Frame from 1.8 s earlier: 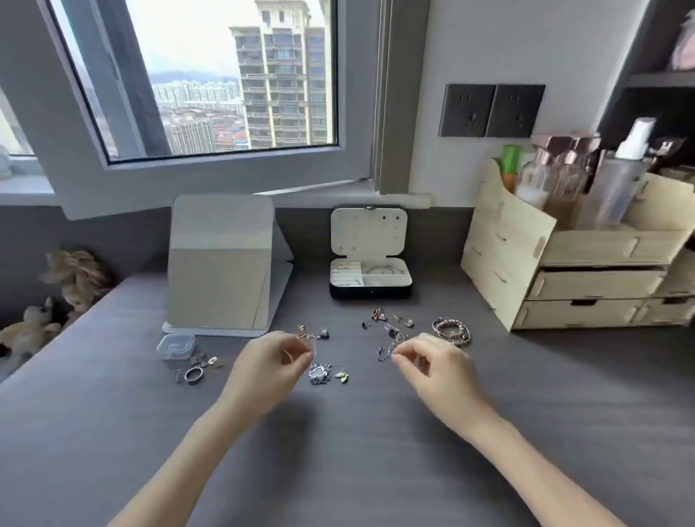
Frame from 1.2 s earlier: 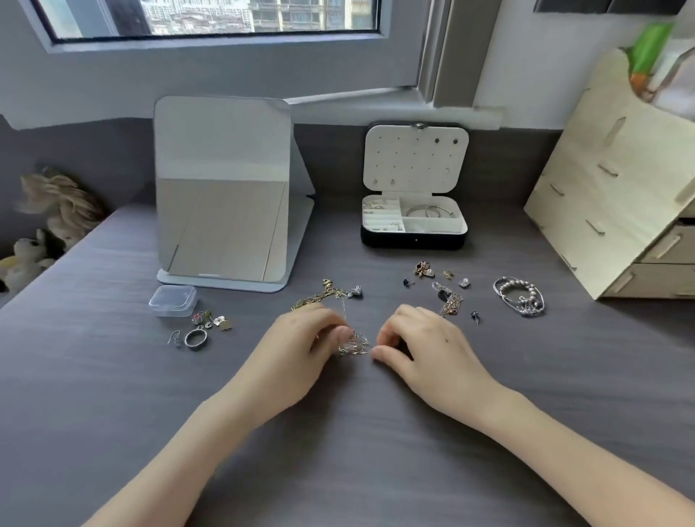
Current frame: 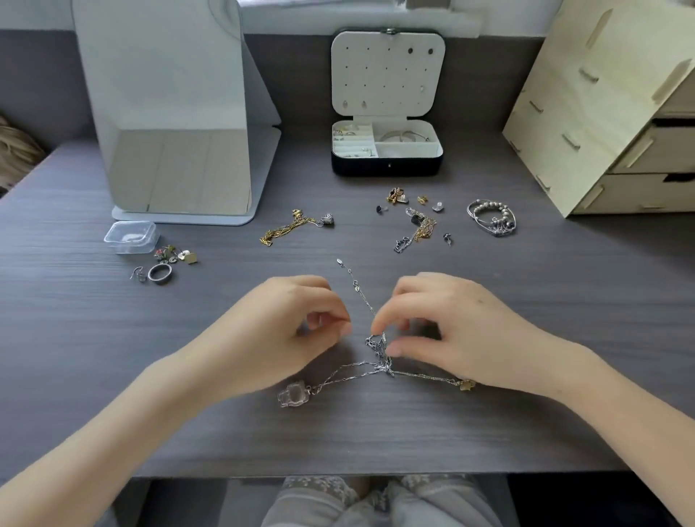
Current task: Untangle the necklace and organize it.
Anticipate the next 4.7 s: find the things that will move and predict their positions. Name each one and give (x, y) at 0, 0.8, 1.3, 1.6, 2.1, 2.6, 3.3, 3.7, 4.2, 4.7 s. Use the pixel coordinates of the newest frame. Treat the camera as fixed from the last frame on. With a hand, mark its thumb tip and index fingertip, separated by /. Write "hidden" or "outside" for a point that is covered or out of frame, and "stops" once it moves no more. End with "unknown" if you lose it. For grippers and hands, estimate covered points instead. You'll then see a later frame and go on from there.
silver necklace with clear pendant: (364, 365) (360, 344) (370, 315) (376, 306) (356, 307) (347, 309) (313, 308) (322, 298) (331, 309) (334, 307)
gold necklace with butterfly pendant: (404, 372) (396, 326) (400, 314) (405, 302) (401, 307) (384, 299) (335, 307) (405, 340) (369, 309) (373, 309)
left hand: (352, 328)/(345, 337) (383, 326)/(385, 327) (373, 316)/(373, 327) (381, 317)/(365, 319) (355, 306)/(339, 322) (343, 318)/(332, 305) (313, 312)/(317, 287) (298, 270)/(305, 272) (322, 328)/(321, 308) (297, 318)/(296, 327)
right hand: (380, 347)/(376, 340) (393, 293)/(400, 298) (400, 265)/(408, 276) (406, 272)/(415, 281) (424, 304)/(426, 304) (402, 264)/(404, 266) (321, 297)/(321, 303) (340, 310)/(337, 312) (388, 309)/(377, 294) (383, 308)/(391, 306)

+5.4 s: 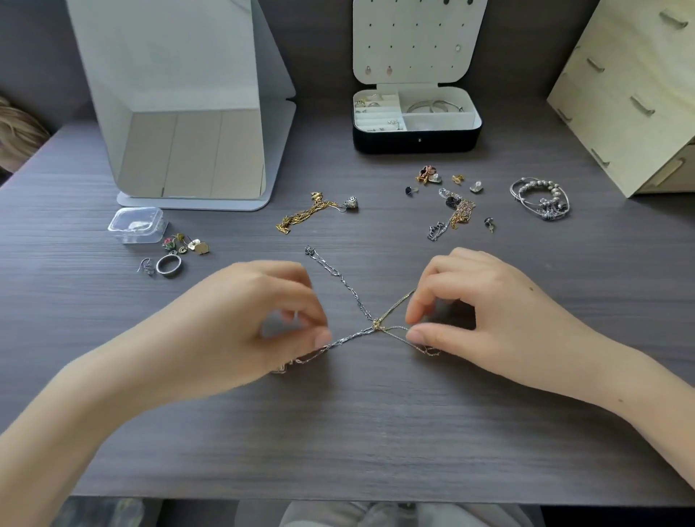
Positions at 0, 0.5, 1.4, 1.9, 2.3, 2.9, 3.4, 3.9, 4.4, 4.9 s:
silver necklace with clear pendant: (350, 335) (339, 339) (364, 336) (371, 309) (373, 307) (380, 309) (381, 312) (382, 310) (384, 300) (379, 299)
gold necklace with butterfly pendant: (397, 324) (388, 332) (371, 332) (388, 322) (388, 318) (389, 320) (387, 319) (396, 313) (395, 322) (392, 307)
left hand: (334, 341)/(324, 345) (369, 319)/(381, 314) (372, 343)/(364, 329) (387, 318)/(378, 323) (384, 315)/(382, 326) (389, 315)/(395, 321) (388, 314)/(391, 328) (384, 320)/(385, 335) (394, 308)/(391, 318) (378, 304)/(377, 313)
right hand: (403, 331)/(409, 327) (370, 310)/(379, 317) (364, 319)/(371, 324) (374, 298)/(381, 305) (382, 287)/(376, 291) (387, 311)/(380, 317) (388, 308)/(389, 320) (394, 294)/(390, 303) (385, 301)/(383, 309) (397, 294)/(395, 304)

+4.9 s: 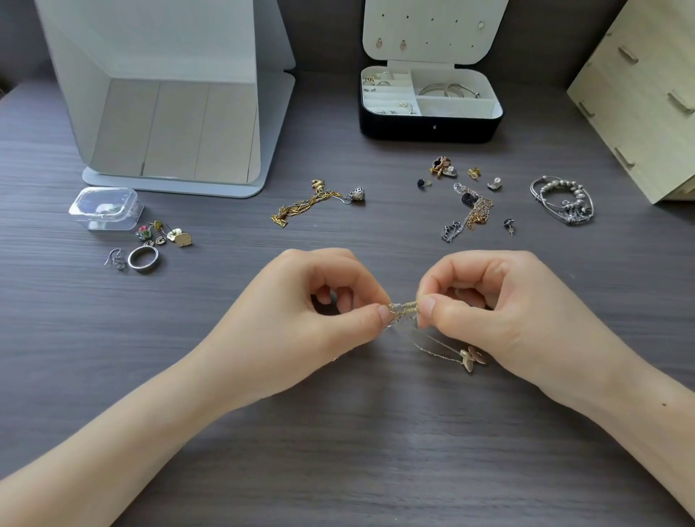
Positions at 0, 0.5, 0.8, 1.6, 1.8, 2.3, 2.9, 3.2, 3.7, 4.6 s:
silver necklace with clear pendant: (395, 313) (373, 331) (359, 352) (371, 346) (353, 349) (342, 358) (374, 321) (393, 325) (386, 279) (353, 289)
gold necklace with butterfly pendant: (410, 324) (414, 316) (413, 324) (412, 330) (413, 329) (416, 329) (420, 331) (417, 333) (404, 327) (401, 303)
left hand: (395, 320)/(394, 331) (398, 321)/(386, 321) (411, 329)/(386, 309) (397, 321)/(386, 306) (417, 322)/(407, 315) (410, 313)/(405, 320) (386, 293)/(393, 302) (382, 329)/(386, 307) (388, 238)/(380, 302) (334, 259)/(356, 201)
right hand: (417, 309)/(414, 319) (420, 308)/(419, 317) (415, 317)/(430, 321) (423, 326)/(435, 297) (420, 322)/(433, 292) (422, 323)/(436, 293) (425, 334)/(430, 313) (415, 327)/(426, 307) (418, 324)/(433, 303) (435, 278)/(431, 277)

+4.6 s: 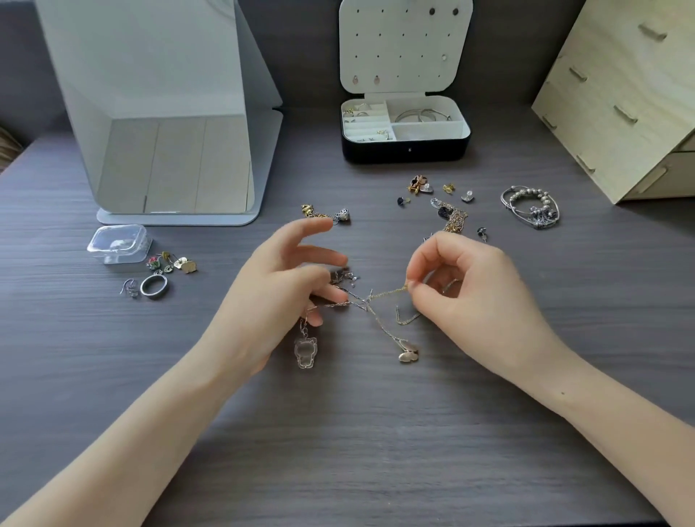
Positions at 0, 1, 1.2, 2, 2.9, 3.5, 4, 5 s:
silver necklace with clear pendant: (342, 300) (360, 315) (359, 332) (345, 336) (379, 361) (384, 364) (369, 362) (308, 378)
gold necklace with butterfly pendant: (386, 310) (389, 324) (393, 337) (369, 384) (369, 384) (369, 384) (361, 349) (314, 416)
left hand: (324, 275)/(340, 222) (396, 425)/(408, 358) (388, 448)/(406, 377) (344, 396)/(347, 367) (334, 361)/(344, 361) (329, 355)/(340, 352) (326, 364)/(334, 353) (294, 355)/(280, 365)
right hand: (415, 285)/(409, 284) (406, 331)/(424, 320) (403, 391)/(422, 383) (338, 293)/(328, 277) (466, 373)/(473, 372) (424, 327)/(423, 316) (400, 270)/(406, 269) (335, 355)/(345, 355)

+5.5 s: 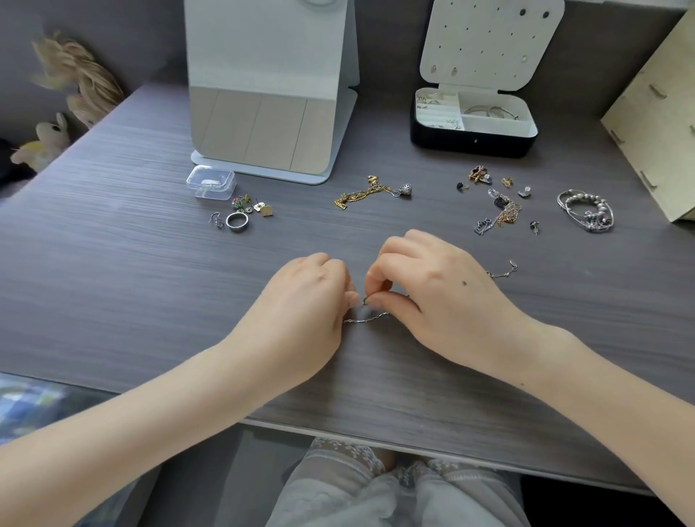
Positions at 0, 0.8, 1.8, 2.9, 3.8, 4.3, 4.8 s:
silver necklace with clear pendant: (364, 317) (411, 315) (416, 308) (408, 293) (398, 287) (382, 289) (388, 294)
gold necklace with butterfly pendant: (494, 275) (381, 309) (404, 270) (382, 272) (394, 277) (384, 281) (386, 277)
left hand: (360, 274)/(355, 283) (364, 301)/(359, 308) (359, 299)/(351, 307) (368, 277)/(364, 280) (380, 303)/(388, 258) (346, 254)/(341, 235) (354, 222)/(349, 224)
right hand: (371, 285)/(377, 293) (347, 305)/(344, 301) (410, 230)/(412, 225) (347, 216)/(335, 216) (439, 284)/(460, 293) (438, 285)/(443, 285) (453, 318)/(462, 295)

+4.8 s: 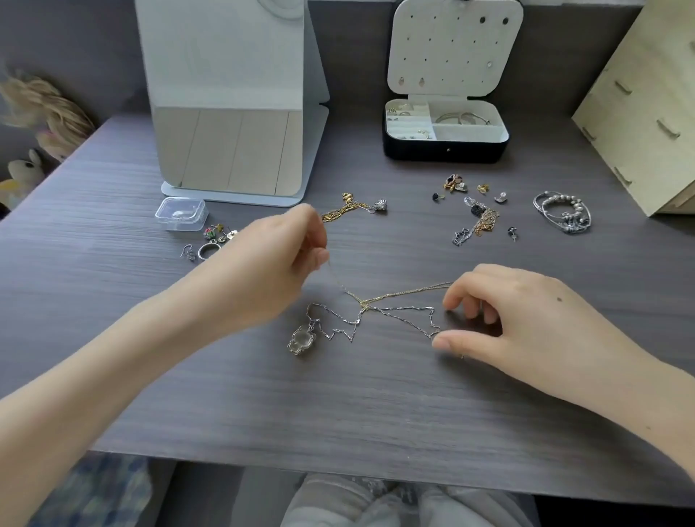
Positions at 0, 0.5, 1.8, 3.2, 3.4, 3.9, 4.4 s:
silver necklace with clear pendant: (367, 312) (367, 312) (414, 326) (402, 338) (401, 335) (395, 337) (395, 337)
gold necklace with butterfly pendant: (364, 300) (396, 301) (399, 327) (402, 317) (405, 315) (411, 314) (417, 312)
left hand: (326, 246)/(322, 249) (470, 376)/(472, 372) (381, 318)/(403, 296) (385, 334)/(395, 278) (385, 343)/(394, 275) (441, 272)/(437, 262) (431, 251)/(438, 257)
right hand: (432, 341)/(442, 313) (446, 304)/(452, 313) (460, 401)/(462, 369) (433, 300)/(454, 300) (446, 289)/(453, 285) (490, 275)/(491, 271) (509, 300)/(513, 301)

